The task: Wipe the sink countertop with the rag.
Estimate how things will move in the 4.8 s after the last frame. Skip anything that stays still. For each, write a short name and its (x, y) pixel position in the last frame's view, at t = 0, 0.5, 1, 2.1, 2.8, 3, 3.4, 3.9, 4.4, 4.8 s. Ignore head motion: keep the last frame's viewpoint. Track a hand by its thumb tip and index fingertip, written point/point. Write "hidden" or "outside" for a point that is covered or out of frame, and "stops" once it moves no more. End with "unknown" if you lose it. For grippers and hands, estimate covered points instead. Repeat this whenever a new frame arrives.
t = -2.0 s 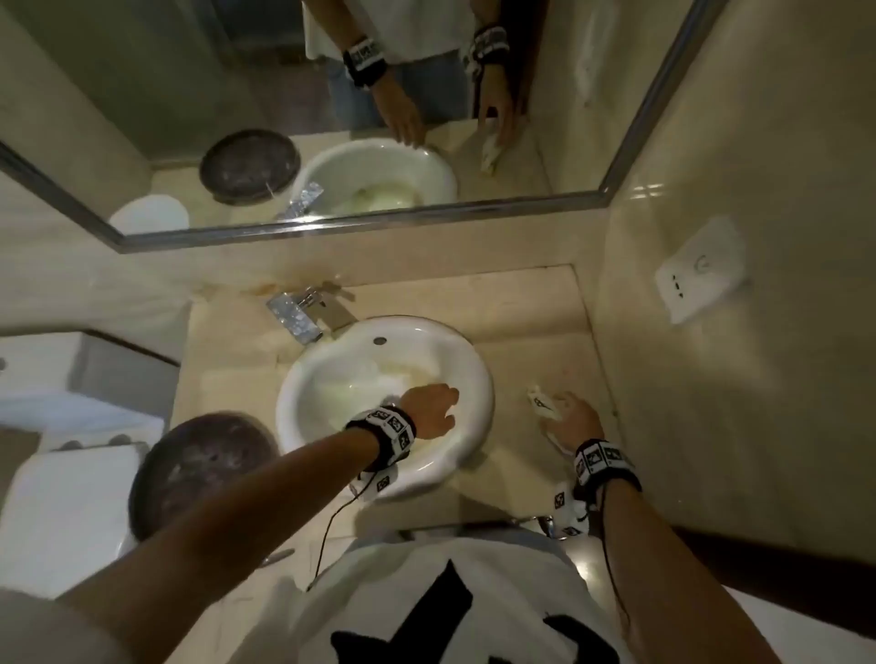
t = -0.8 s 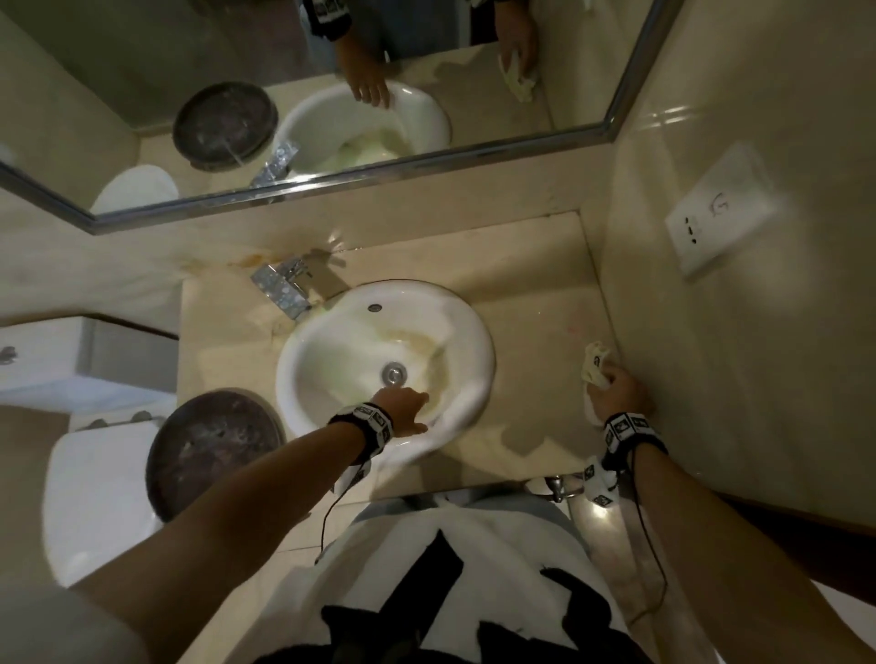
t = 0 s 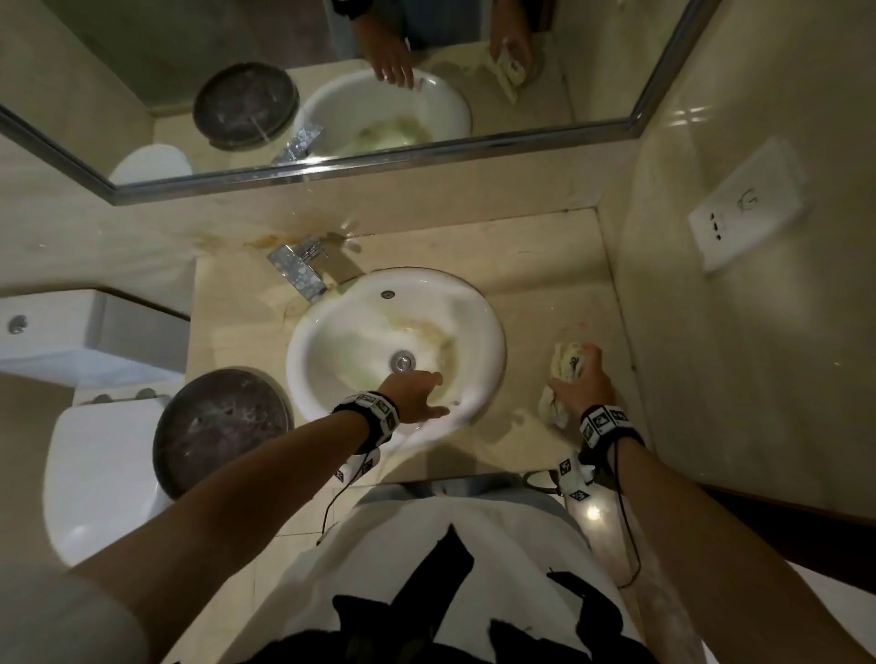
pale yellow rag: (563, 370) (596, 415) (538, 430) (512, 415) (536, 358) (534, 343) (539, 342) (558, 369) (560, 368) (553, 373)
left hand: (447, 408)/(439, 377) (476, 411)/(478, 388) (455, 430)/(453, 409) (484, 414)/(486, 398) (507, 357)/(510, 348) (509, 340)/(511, 331) (521, 343)/(513, 329) (532, 394)/(525, 369) (524, 404)/(531, 379) (529, 412)/(540, 383)
right hand: (552, 381)/(581, 352) (588, 428)/(611, 407) (530, 429)/(563, 406) (511, 410)/(514, 410) (539, 371)/(537, 356) (542, 356)/(537, 354) (535, 352)/(532, 350) (553, 390)/(547, 387) (544, 379)/(582, 365) (548, 384)/(555, 366)

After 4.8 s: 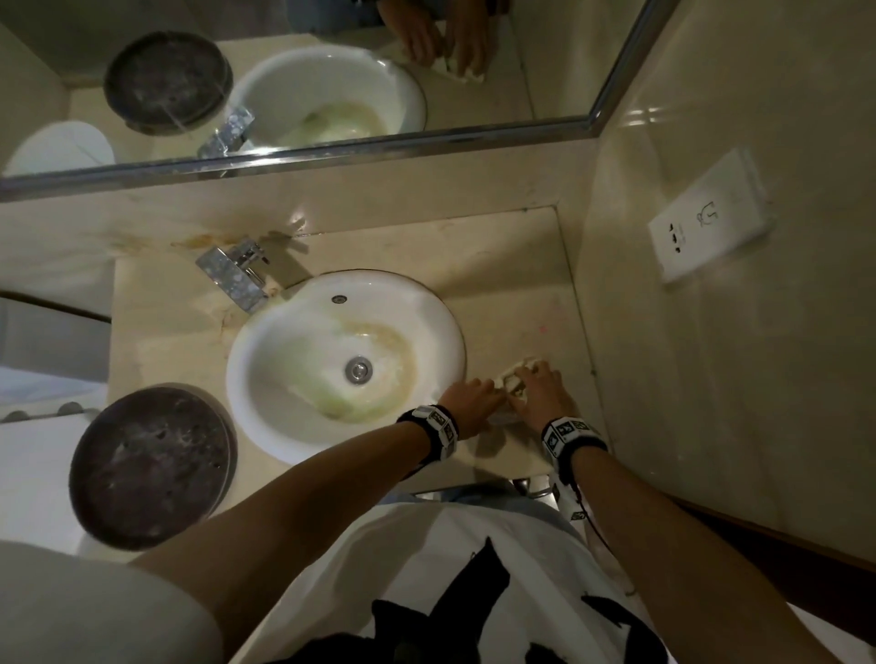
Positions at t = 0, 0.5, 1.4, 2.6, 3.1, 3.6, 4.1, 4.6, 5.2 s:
pale yellow rag: (515, 382) (497, 398) (495, 354) (496, 292) (544, 357) (568, 398) (570, 379) (560, 341) (545, 294)
left hand: (490, 425)/(501, 393) (460, 401)/(475, 393) (472, 371)/(478, 356) (466, 318)/(475, 304) (500, 377)/(522, 363) (525, 415)/(548, 398) (528, 393)/(546, 377) (522, 355)/(540, 337) (519, 318)/(527, 297)
right hand: (509, 394)/(517, 374) (500, 424)/(508, 391) (511, 367)/(509, 348) (511, 313)/(506, 296) (557, 383)/(557, 364) (579, 422)/(582, 400) (572, 412)/(580, 383) (565, 373)/(573, 341) (558, 320)/(557, 287)

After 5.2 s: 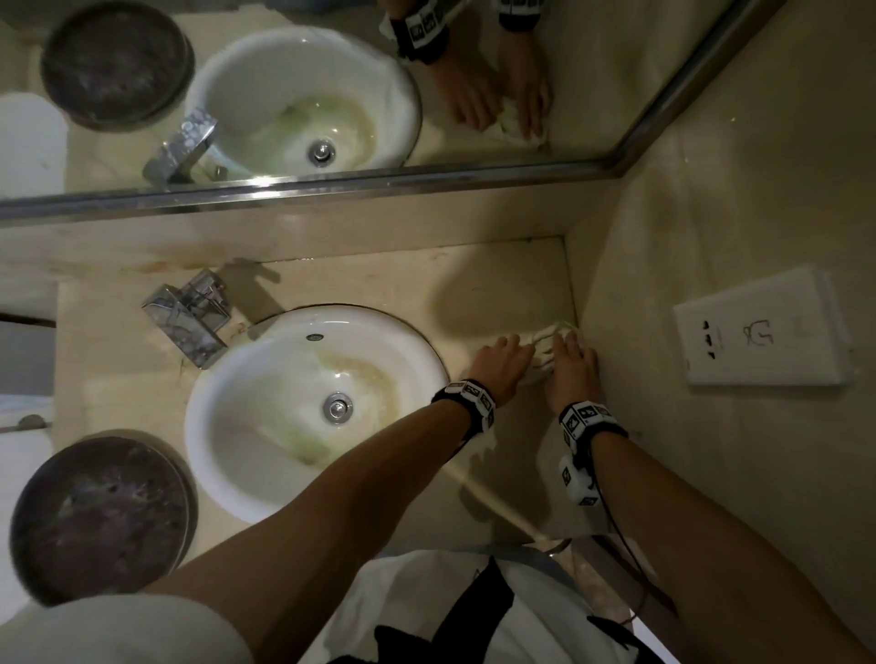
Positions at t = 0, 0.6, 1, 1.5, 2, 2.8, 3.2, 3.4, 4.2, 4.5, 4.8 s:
pale yellow rag: (546, 345) (486, 306) (493, 325) (498, 362) (484, 351) (450, 328) (471, 323) (527, 317) (527, 334) (507, 317) (471, 284)
left hand: (516, 373)/(525, 349) (471, 341)/(471, 326) (476, 356)/(481, 337) (472, 397)/(482, 368) (454, 371)/(464, 368) (384, 350)/(372, 329) (367, 353)/(369, 329) (365, 356)/(369, 332) (367, 350)/(366, 337) (365, 357)/(368, 335) (362, 358)/(369, 329)
right hand: (559, 375)/(560, 334) (507, 317)/(487, 285) (518, 333)/(502, 304) (514, 385)/(511, 346) (512, 371)/(492, 341) (425, 344)/(445, 315) (466, 332)/(474, 312) (520, 331)/(533, 323) (512, 360)/(530, 329) (496, 336)/(523, 301) (466, 309)/(473, 274)

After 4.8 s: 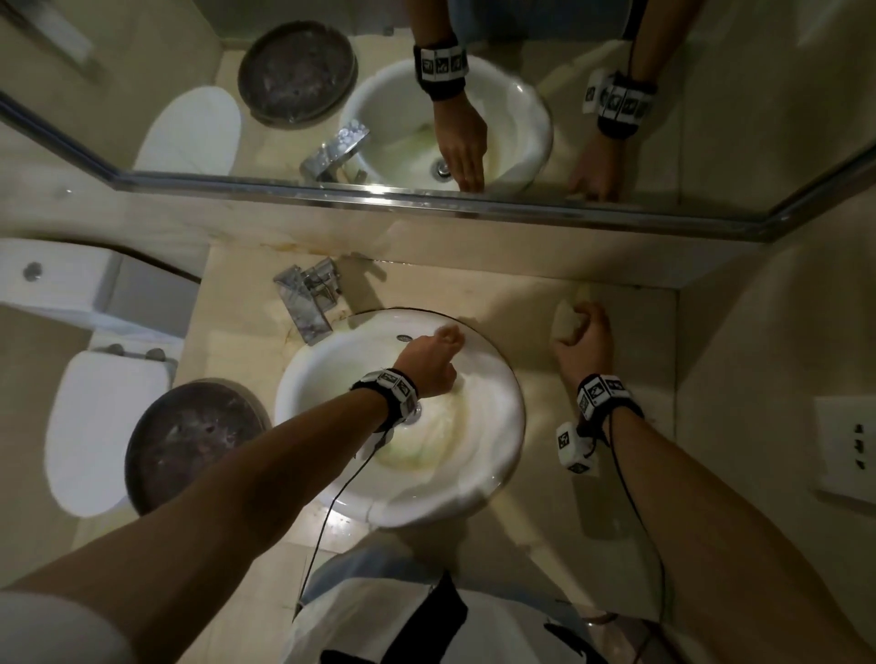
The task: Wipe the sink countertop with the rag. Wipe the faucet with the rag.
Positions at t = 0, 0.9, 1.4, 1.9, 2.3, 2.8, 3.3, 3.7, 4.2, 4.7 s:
pale yellow rag: (569, 320) (629, 361) (597, 332) (524, 304) (594, 347) (542, 345) (471, 291) (463, 289) (544, 334) (468, 293)
left hand: (446, 368)/(458, 342) (447, 372)/(458, 346) (448, 372)/(458, 342) (448, 369)/(461, 334) (447, 371)/(461, 336) (448, 374)/(461, 332) (440, 374)/(459, 332) (435, 371)/(460, 336) (386, 390)/(401, 341) (301, 394)/(307, 344)
right hand: (558, 344)/(574, 311) (625, 386)/(642, 351) (580, 351)/(585, 345) (523, 336)/(516, 302) (580, 368)/(593, 353) (525, 371)/(538, 341) (457, 314)/(465, 287) (457, 315)/(461, 289) (536, 359)/(549, 337) (463, 320)/(462, 290)

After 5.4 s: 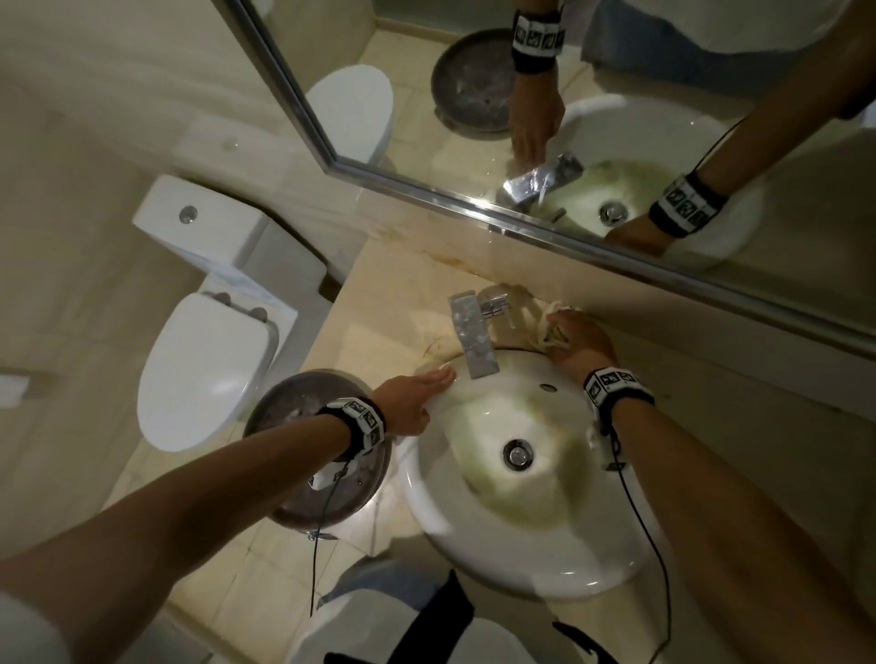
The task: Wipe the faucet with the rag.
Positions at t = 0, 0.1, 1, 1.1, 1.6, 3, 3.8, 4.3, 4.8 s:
pale yellow rag: (553, 324) (549, 321) (529, 307) (518, 309) (593, 346) (508, 306) (403, 288) (384, 347) (458, 379)
left hand: (424, 414)/(456, 368) (421, 414)/(457, 368) (426, 409)/(462, 371) (420, 405)/(452, 366) (421, 405)/(452, 368) (414, 400)/(453, 372) (404, 346)/(376, 277) (387, 401)/(372, 333) (446, 394)/(455, 370)
right hand: (550, 337)/(555, 320) (546, 335)/(549, 318) (515, 325)/(513, 317) (518, 330)/(515, 315) (603, 372)/(610, 355) (511, 319)/(507, 303) (406, 305)/(407, 282) (387, 366)/(385, 364) (473, 404)/(465, 375)

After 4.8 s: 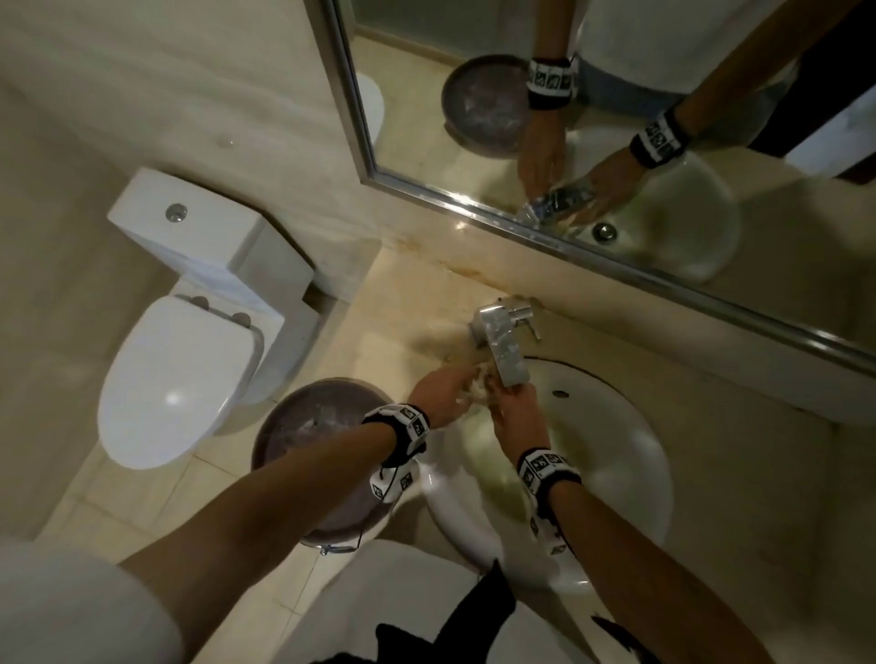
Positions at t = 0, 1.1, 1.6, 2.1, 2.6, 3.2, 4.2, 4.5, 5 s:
pale yellow rag: (483, 386) hidden hidden hidden hidden hidden (435, 361) (450, 366) (427, 374)
left hand: (474, 401)/(481, 378) (433, 418)/(468, 379) (431, 417)/(469, 381) (428, 415)/(461, 383) (424, 405)/(452, 371) (474, 362)/(478, 360) (380, 363)/(386, 360) (437, 389)/(435, 346) (405, 391)/(400, 362)
right hand: (498, 411)/(489, 382) (526, 382)/(515, 352) (515, 367)/(523, 342) (521, 366)/(510, 340) (520, 364)/(516, 361) (521, 370)/(512, 346) (479, 390)/(495, 365) (467, 393)/(468, 364) (442, 405)/(430, 378)

